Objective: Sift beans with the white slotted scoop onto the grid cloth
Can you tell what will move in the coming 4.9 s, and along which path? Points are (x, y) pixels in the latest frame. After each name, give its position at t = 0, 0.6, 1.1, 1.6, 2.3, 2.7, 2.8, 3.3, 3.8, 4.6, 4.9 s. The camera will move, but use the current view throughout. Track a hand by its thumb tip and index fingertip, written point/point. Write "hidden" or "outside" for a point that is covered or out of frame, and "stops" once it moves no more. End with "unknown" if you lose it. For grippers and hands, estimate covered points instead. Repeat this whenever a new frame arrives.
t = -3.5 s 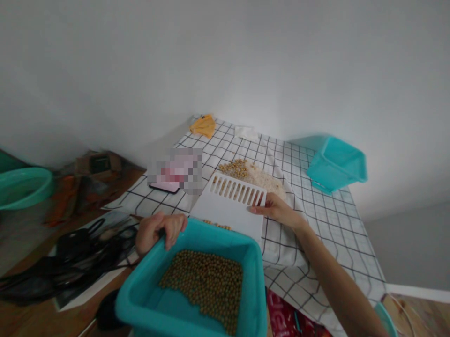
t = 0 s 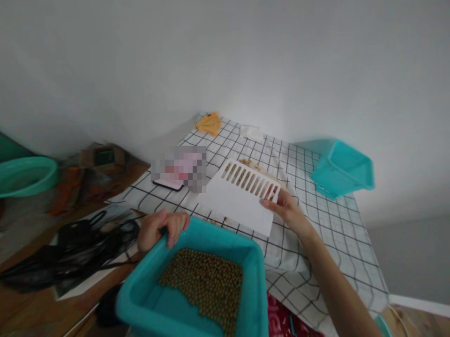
teal plastic bin with beans: (196, 280) (196, 282) (197, 282) (190, 288) (193, 291) (194, 291) (195, 291) (196, 292) (197, 293) stops
left hand: (165, 208)/(167, 250) (164, 208)/(167, 250) (163, 208)/(167, 250) (161, 218)/(160, 259) (164, 221)/(163, 259) (164, 222)/(163, 260) (166, 222)/(164, 260) (165, 224)/(165, 263) stops

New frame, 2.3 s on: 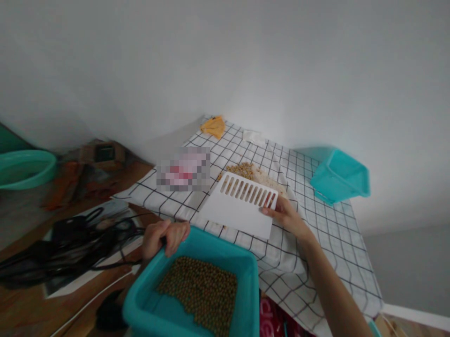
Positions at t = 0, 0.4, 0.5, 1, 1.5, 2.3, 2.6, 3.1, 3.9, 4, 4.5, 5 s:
white slotted scoop: (241, 203) (243, 200) (247, 196) (245, 199) (243, 204) (244, 201) (243, 202) (245, 200) (239, 213) (247, 199) (243, 201) (271, 180)
left hand: (169, 218)/(166, 255) (170, 219)/(167, 256) (171, 219)/(167, 257) (170, 221)/(168, 259) (171, 221)/(168, 258) (173, 220)/(169, 258) (172, 221)/(169, 260) (173, 221)/(170, 259) (171, 221)/(168, 259) (172, 222)/(168, 260) (165, 223)/(163, 264) (170, 209)/(166, 248)
right hand: (260, 211)/(258, 206) (259, 208)/(259, 203) (264, 203)/(263, 198) (262, 207)/(261, 202) (262, 210)/(261, 204) (262, 208)/(261, 202) (261, 209)/(259, 202) (263, 208)/(264, 204) (260, 215)/(258, 210) (264, 207)/(263, 202) (258, 209)/(254, 199) (283, 188)/(284, 183)

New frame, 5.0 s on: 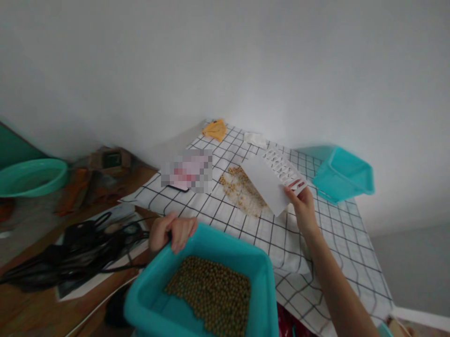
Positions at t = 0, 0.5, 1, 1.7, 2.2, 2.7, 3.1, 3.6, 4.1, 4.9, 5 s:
white slotted scoop: (273, 180) (263, 185) (250, 194) (262, 186) (270, 182) (285, 176) (276, 178) (262, 188) (248, 209) (242, 211) (242, 210)
teal plastic bin with beans: (205, 287) (209, 277) stops
left hand: (175, 211)/(171, 249) (181, 211)/(179, 251) (184, 210)/(180, 247) (184, 210)/(179, 247) (183, 211)/(179, 246) (182, 211)/(179, 246) (183, 210)/(179, 246) (181, 210)/(178, 246) (184, 210)/(179, 246) stops
right hand: (284, 188)/(286, 183) (276, 192)/(277, 189) (264, 203)/(264, 202) (276, 193)/(277, 195) (283, 189)/(286, 192) (292, 186)/(293, 188) (285, 189)/(287, 192) (278, 196)/(277, 192) (267, 215)/(262, 208) (259, 226)/(249, 213) (261, 221)/(251, 210)

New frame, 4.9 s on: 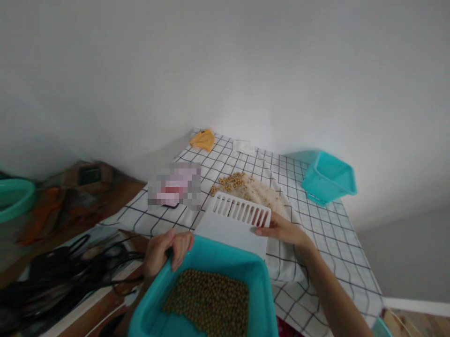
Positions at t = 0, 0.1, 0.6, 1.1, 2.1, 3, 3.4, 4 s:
white slotted scoop: (235, 223) (235, 221) (255, 194) (239, 223) (299, 230) (316, 227) (307, 228) (313, 231)
teal plastic bin with beans: (204, 296) (205, 296) (205, 298) (212, 300) (254, 311) (255, 308) (241, 304) (239, 307)
left hand: (173, 228)/(171, 269) (175, 228)/(171, 269) (174, 227)/(172, 270) (180, 231)/(180, 274) (217, 240)/(214, 285) (217, 239)/(215, 282) (206, 232)/(205, 275) (207, 233)/(204, 273)
right hand: (253, 237)/(242, 224) (254, 231)/(244, 220) (271, 202)/(267, 201) (259, 238)/(251, 230) (318, 242)/(311, 236) (337, 237)/(333, 239) (331, 238)/(325, 231) (333, 245)/(329, 245)

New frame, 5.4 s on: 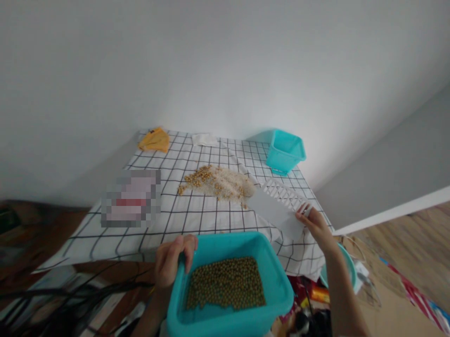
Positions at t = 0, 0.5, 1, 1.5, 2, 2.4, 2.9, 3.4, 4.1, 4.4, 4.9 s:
white slotted scoop: (278, 208) (275, 209) (267, 210) (248, 214) (244, 209) (249, 194) (247, 194) (248, 195) (235, 194) (225, 197) (231, 208)
teal plastic bin with beans: (228, 284) (228, 285) (228, 284) (224, 286) (225, 287) (214, 287) (207, 289) stops
left hand: (180, 234)/(186, 275) (181, 236)/(187, 274) (180, 235)/(187, 274) (176, 234)/(184, 272) (176, 234)/(184, 272) (163, 235)/(171, 273) (152, 236)/(162, 276) stops
right hand: (296, 212)/(293, 209) (292, 213)/(288, 207) (285, 212)/(282, 208) (264, 210)/(260, 210) (261, 208)/(254, 203) (266, 196)/(261, 190) (263, 195)/(260, 190) (265, 197)/(261, 191) (251, 195)/(247, 190) (242, 198)/(237, 192) (248, 206)/(241, 201)

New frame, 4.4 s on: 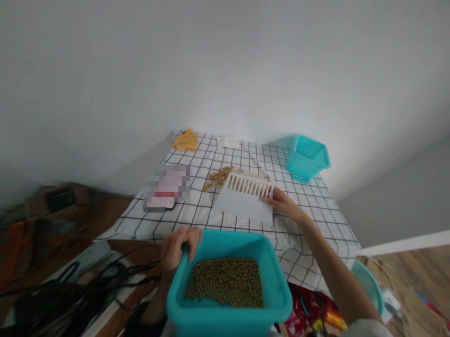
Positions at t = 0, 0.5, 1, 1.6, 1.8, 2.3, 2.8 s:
white slotted scoop: (245, 198) (251, 208) (260, 183) (230, 180) (230, 184) (226, 185) (224, 188)
teal plastic bin with beans: (228, 282) (228, 280) (230, 281) (204, 278) (203, 278) (202, 278) (185, 277)
left hand: (183, 225)/(189, 262) (184, 225)/(190, 263) (184, 226)/(192, 263) (158, 224)/(166, 258) (158, 224)/(166, 259) (155, 223)/(162, 258) (139, 222)/(145, 255)
right hand: (262, 199)/(257, 193) (268, 208)/(260, 203) (277, 187)/(273, 179) (243, 182)/(242, 178) (244, 185)/(242, 181) (241, 186)/(240, 183) (240, 189)/(237, 184)

